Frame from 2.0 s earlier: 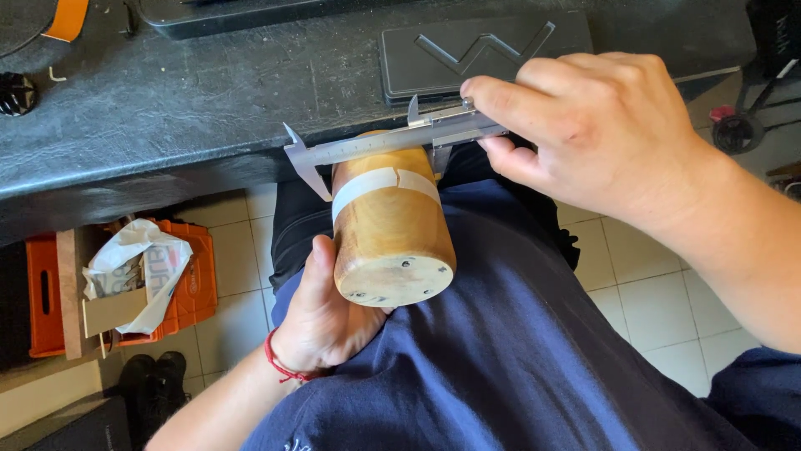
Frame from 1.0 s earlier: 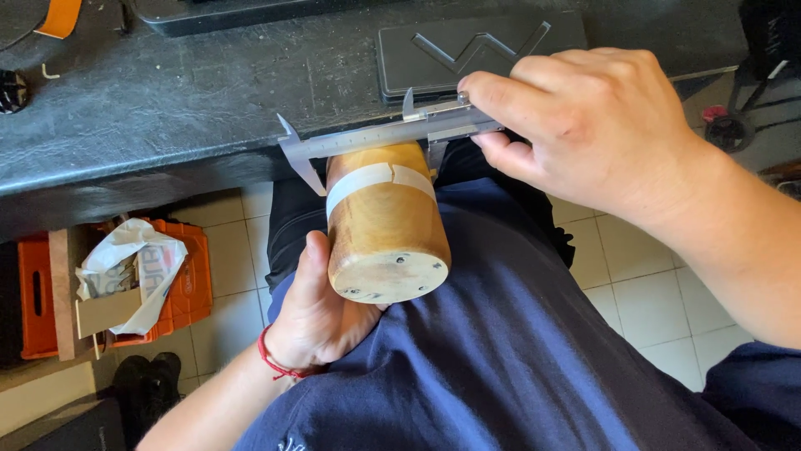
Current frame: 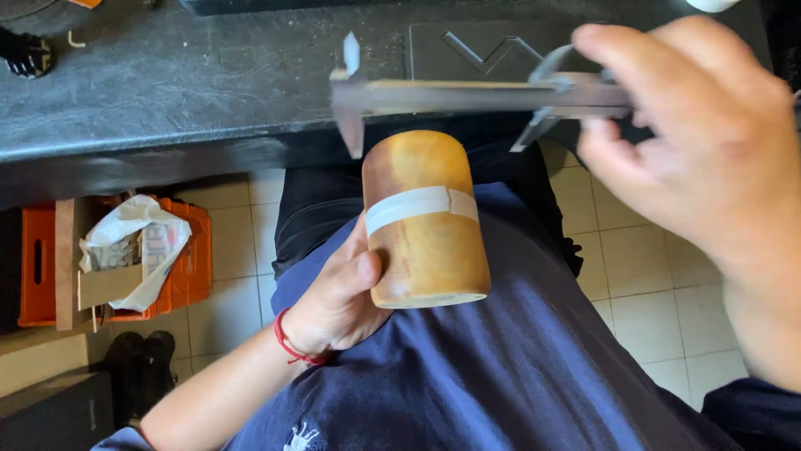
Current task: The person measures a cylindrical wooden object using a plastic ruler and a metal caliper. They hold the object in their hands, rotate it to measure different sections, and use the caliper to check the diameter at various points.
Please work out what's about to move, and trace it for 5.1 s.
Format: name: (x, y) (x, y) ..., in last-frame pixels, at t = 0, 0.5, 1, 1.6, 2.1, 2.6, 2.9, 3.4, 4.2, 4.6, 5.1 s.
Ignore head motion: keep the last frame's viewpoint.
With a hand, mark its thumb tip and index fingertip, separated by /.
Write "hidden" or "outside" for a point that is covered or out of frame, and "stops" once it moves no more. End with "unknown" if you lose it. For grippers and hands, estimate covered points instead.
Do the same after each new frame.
wooden cylinder with white tape band: (424, 219) (420, 206) (418, 204) (414, 201) (414, 203) (411, 203) (413, 201) (413, 198) (412, 193) stops
metal vernier caliper: (538, 96) (509, 206) (479, 207) (484, 206) (502, 204) (480, 205) (467, 195) (464, 183) (460, 158) stops
left hand: (370, 266)/(417, 196) (376, 287)/(427, 208) (364, 289)/(425, 205) (355, 283)/(422, 207) (353, 281)/(424, 203) (347, 279)/(421, 209) (347, 266)/(416, 204) (347, 254)/(417, 201) (346, 236)/(416, 188) stops
right hand: (608, 105)/(585, 39) (588, 175)/(572, 154) (581, 181)/(542, 153) (579, 174)/(559, 151) (590, 180)/(575, 139) (571, 163)/(557, 149) (550, 164)/(543, 140) (560, 153)/(543, 130) (551, 150)/(533, 111) stops

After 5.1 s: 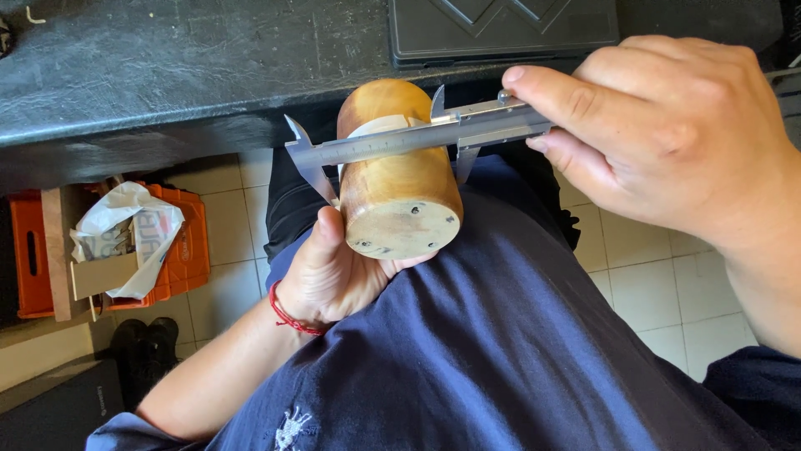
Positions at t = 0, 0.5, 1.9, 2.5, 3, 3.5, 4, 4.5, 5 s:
wooden cylinder with white tape band: (398, 170) (398, 171) (405, 182) (404, 192) (395, 198) (398, 193) stops
metal vernier caliper: (447, 132) (447, 132) (480, 192) (488, 217) (472, 225) (470, 225) (466, 224) stops
left hand: (327, 217)/(402, 168) (328, 218)/(407, 169) (354, 271)/(406, 176) (355, 289)/(395, 147) (279, 276)/(383, 146) (285, 239)/(384, 152) (295, 236)/(386, 157) (303, 235)/(388, 169) (301, 231)/(388, 165)
right hand: (541, 117)/(521, 76) (521, 137)/(521, 78) (545, 186)/(551, 144) (563, 207)/(560, 168) (546, 220)/(540, 180) (546, 223)/(541, 187) (539, 224)/(532, 185) (536, 218)/(526, 180) (534, 220)/(527, 176)

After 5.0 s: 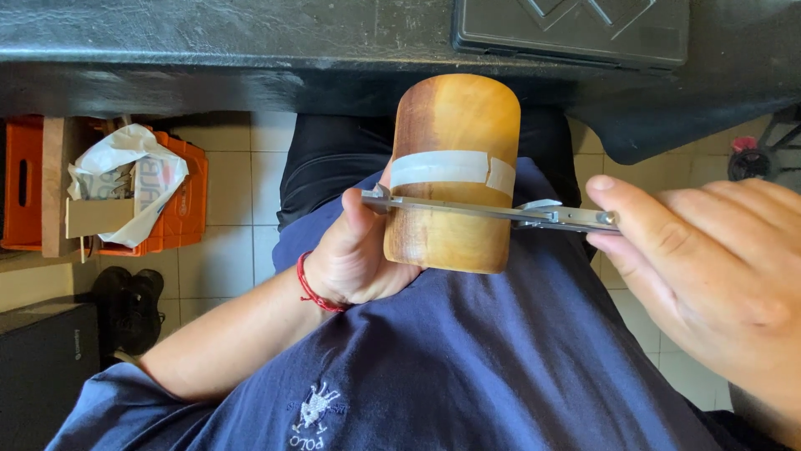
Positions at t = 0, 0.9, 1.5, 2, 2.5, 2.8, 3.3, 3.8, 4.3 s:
wooden cylinder with white tape band: (453, 173) (454, 164) (449, 158) (442, 156) (439, 153) (433, 158) (435, 155) (434, 154) (430, 165)
metal vernier caliper: (518, 215) (539, 204) (532, 218) (530, 215) (502, 203) (486, 195) (487, 191) (485, 188) (497, 251)
left hand: (353, 200)/(444, 147) (386, 158)/(466, 161) (338, 184)/(431, 121) (346, 200)/(437, 128) (333, 191)/(449, 158) (330, 184)/(460, 164) (325, 183)/(451, 158) (322, 180)/(448, 157) (333, 207)/(423, 143)
right hand: (592, 227)/(599, 181) (643, 196)/(611, 164) (626, 207)/(612, 163) (614, 211)/(608, 156) (583, 206)/(584, 156) (575, 196)/(572, 147) (578, 192)/(574, 142) (576, 191)/(573, 138) (590, 239)/(575, 204)

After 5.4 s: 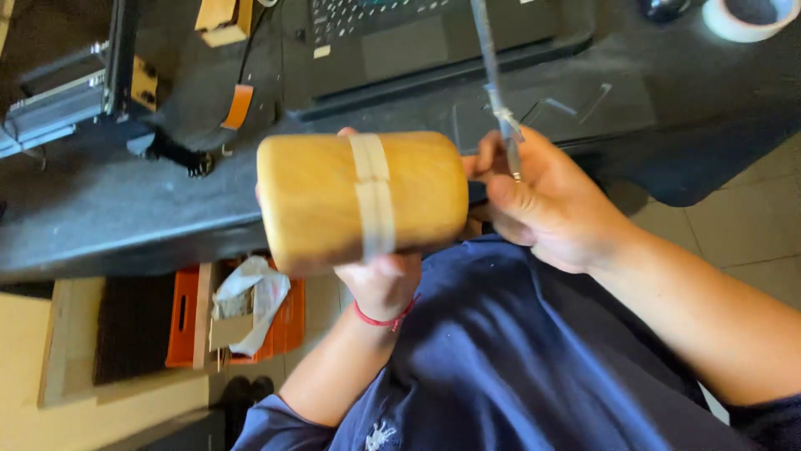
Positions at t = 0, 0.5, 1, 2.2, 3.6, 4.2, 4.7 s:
wooden cylinder with white tape band: (363, 200) (436, 208) (457, 324) (462, 319) stops
metal vernier caliper: (501, 106) (586, 74) (473, 272) (526, 255) (513, 245) (518, 249) (511, 259)
left hand: (386, 267)/(321, 177) (386, 345)/(353, 215) (440, 370)/(447, 213) (361, 295)/(482, 247) (362, 293)/(477, 250) (407, 328)/(481, 243) (357, 290)/(482, 252)
right hand: (498, 190)/(488, 173) (529, 223)/(542, 164) (528, 328)/(500, 248) (586, 240)/(574, 207) (571, 233)/(567, 212) (579, 243)/(569, 210) (575, 245)/(567, 224)

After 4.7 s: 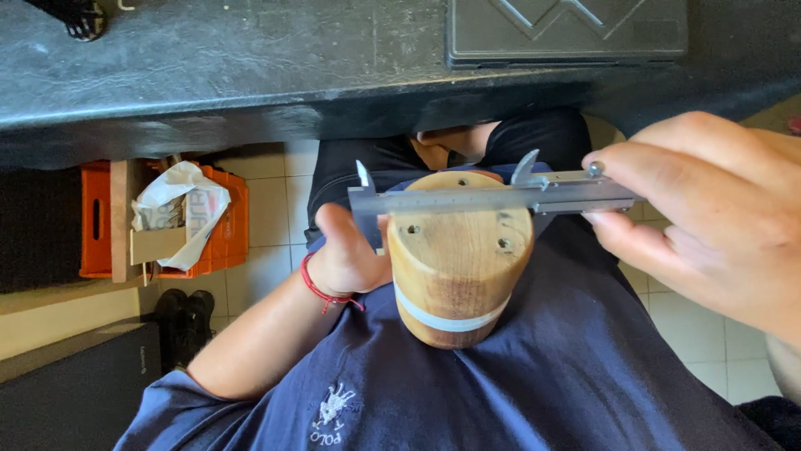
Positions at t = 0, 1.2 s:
left hand: (320, 218)/(481, 185) (348, 230)/(458, 225)

